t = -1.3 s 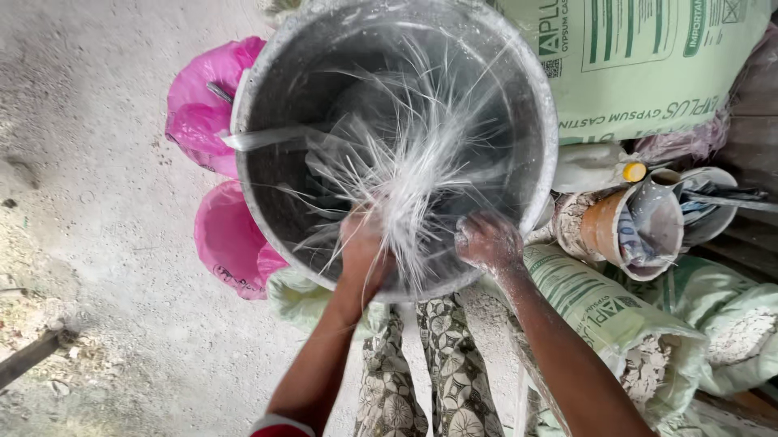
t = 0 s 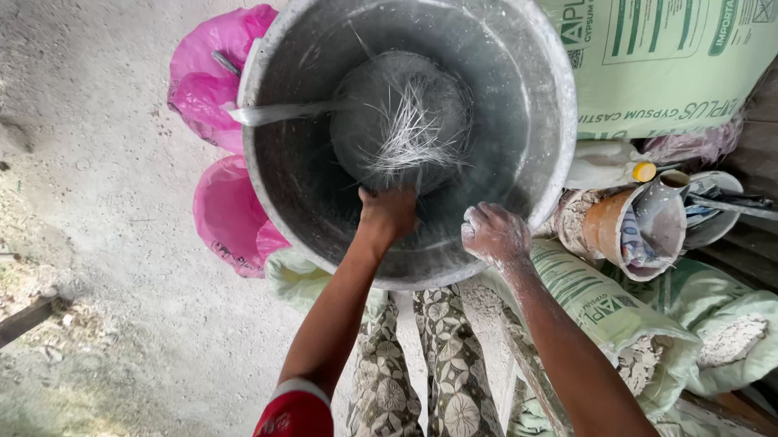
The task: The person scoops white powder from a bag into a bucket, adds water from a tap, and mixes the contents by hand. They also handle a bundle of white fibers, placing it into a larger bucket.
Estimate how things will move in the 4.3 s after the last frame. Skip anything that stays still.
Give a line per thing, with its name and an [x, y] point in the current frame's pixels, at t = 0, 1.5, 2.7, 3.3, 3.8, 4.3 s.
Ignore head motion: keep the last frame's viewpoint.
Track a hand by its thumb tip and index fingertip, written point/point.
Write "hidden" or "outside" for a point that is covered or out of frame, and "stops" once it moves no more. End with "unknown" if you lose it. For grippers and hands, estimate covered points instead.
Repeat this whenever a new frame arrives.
long strand of white fibers: [277, 113] [301, 52] [228, 135] [268, 141] [182, 128] [247, 68]
left hand: [427, 203]/[413, 157] [96, 59]/[94, 30] [244, 176]/[238, 120] [261, 148]/[256, 123] [84, 134]/[102, 140] [192, 58]/[180, 42]
right hand: [462, 231]/[469, 202] [339, 98]/[340, 57] [434, 259]/[431, 247] stops

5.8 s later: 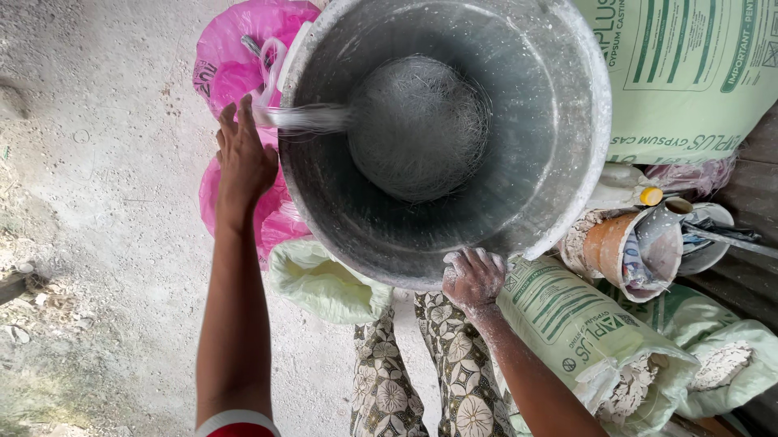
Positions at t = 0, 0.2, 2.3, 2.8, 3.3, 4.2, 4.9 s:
long strand of white fibers: [289, 118] [296, 121] outside [314, 20] [365, 12] stops
left hand: [264, 146]/[245, 85] [266, 125]/[264, 71] [189, 58]/outside [301, 79]/[248, 43] [316, 102]/[269, 54] [459, 409]/[465, 384] outside
right hand: [449, 265]/[449, 258] [449, 266]/[449, 258] [325, 7]/outside [316, 50]/outside [395, 128]/[418, 80] outside outside

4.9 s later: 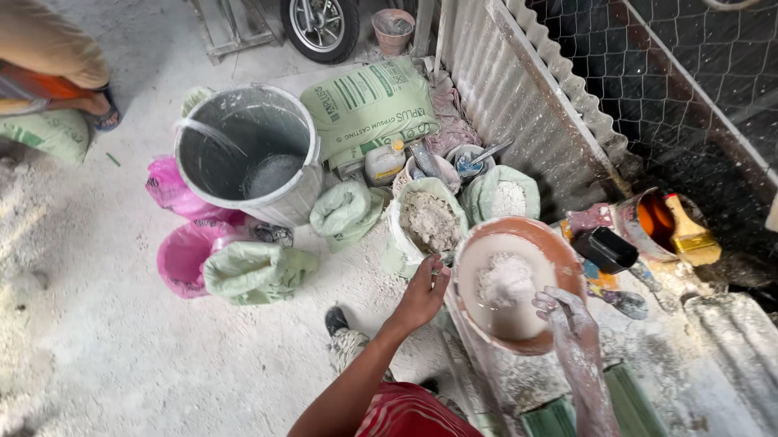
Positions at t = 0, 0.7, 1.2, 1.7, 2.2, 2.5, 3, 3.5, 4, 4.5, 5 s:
left hand: [447, 272]/[437, 256] [468, 251]/[457, 239] [474, 261]/[462, 244] [473, 258]/[463, 243] [470, 256]/[461, 242] stops
right hand: [552, 306]/[547, 293] [541, 302]/[543, 282] [536, 275]/[535, 268] [517, 262]/[514, 278] [502, 313]/[506, 311] [501, 267]/[504, 270] [497, 263]/[500, 266] [507, 280]/[509, 283] [496, 308]/[500, 307] [492, 301]/[495, 301] [494, 288]/[496, 290]

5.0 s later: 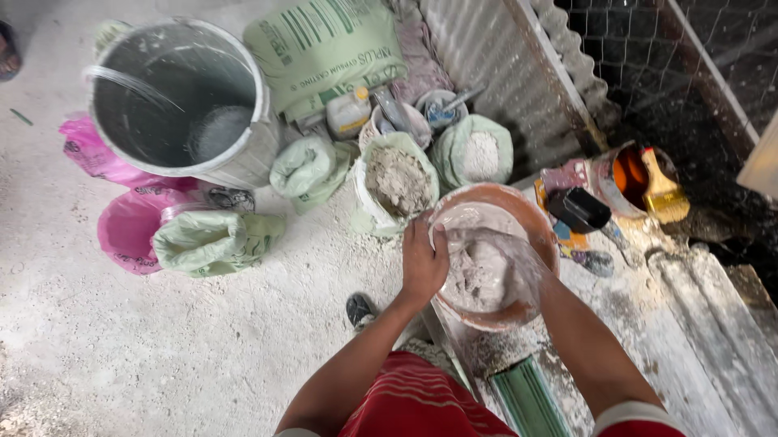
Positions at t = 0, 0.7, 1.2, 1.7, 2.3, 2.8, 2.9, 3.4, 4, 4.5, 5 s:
right hand: [467, 254]/[469, 255] [461, 274]/[464, 274] [449, 245]/[447, 247] [449, 258]/[457, 257] [470, 275]/[478, 271] [481, 274]/[489, 266] [477, 276]/[486, 267] [467, 245]/[466, 242] [441, 255]/[444, 264] [454, 246]/[457, 250] [437, 269]/[445, 266]

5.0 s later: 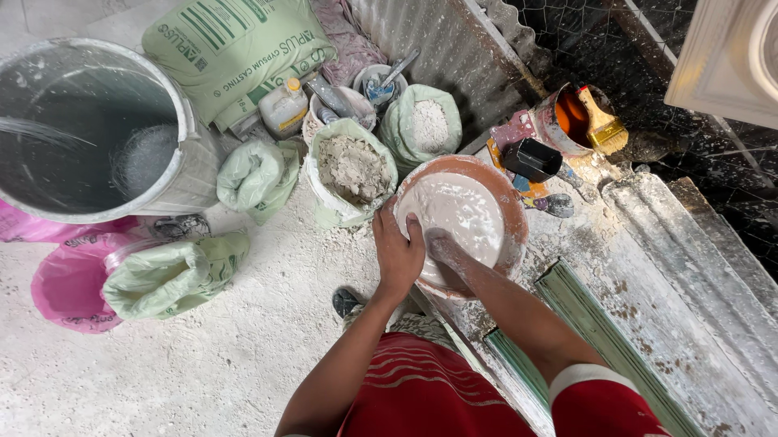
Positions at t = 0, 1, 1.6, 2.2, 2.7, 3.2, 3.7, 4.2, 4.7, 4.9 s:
right hand: [409, 248]/[415, 243] [442, 243]/[446, 233] [433, 245]/[428, 242] [437, 234]/[442, 223] [430, 254]/[435, 244] [424, 230]/[423, 224] [437, 240]/[432, 238] [453, 249]/[446, 242] [442, 230]/[434, 223] [422, 235]/[415, 230]

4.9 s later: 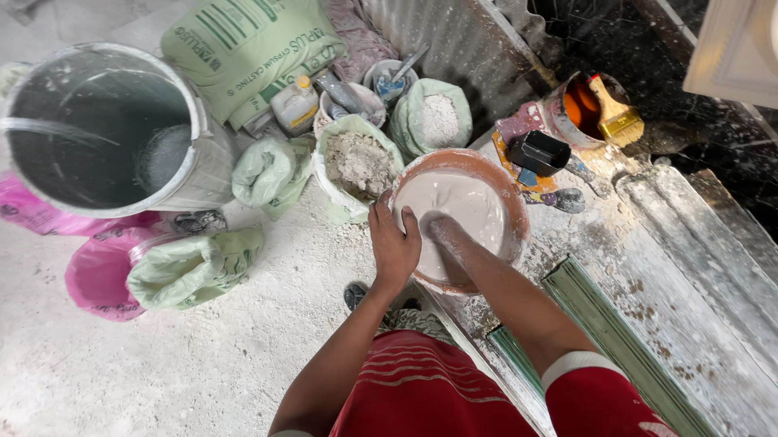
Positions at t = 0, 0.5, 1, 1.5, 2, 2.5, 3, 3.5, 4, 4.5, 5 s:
left hand: [407, 212]/[390, 192] [394, 204]/[383, 187] [385, 199]/[377, 185] [383, 198]/[375, 185] [380, 198]/[374, 187] [378, 200]/[372, 188] [380, 199]/[375, 189] stops

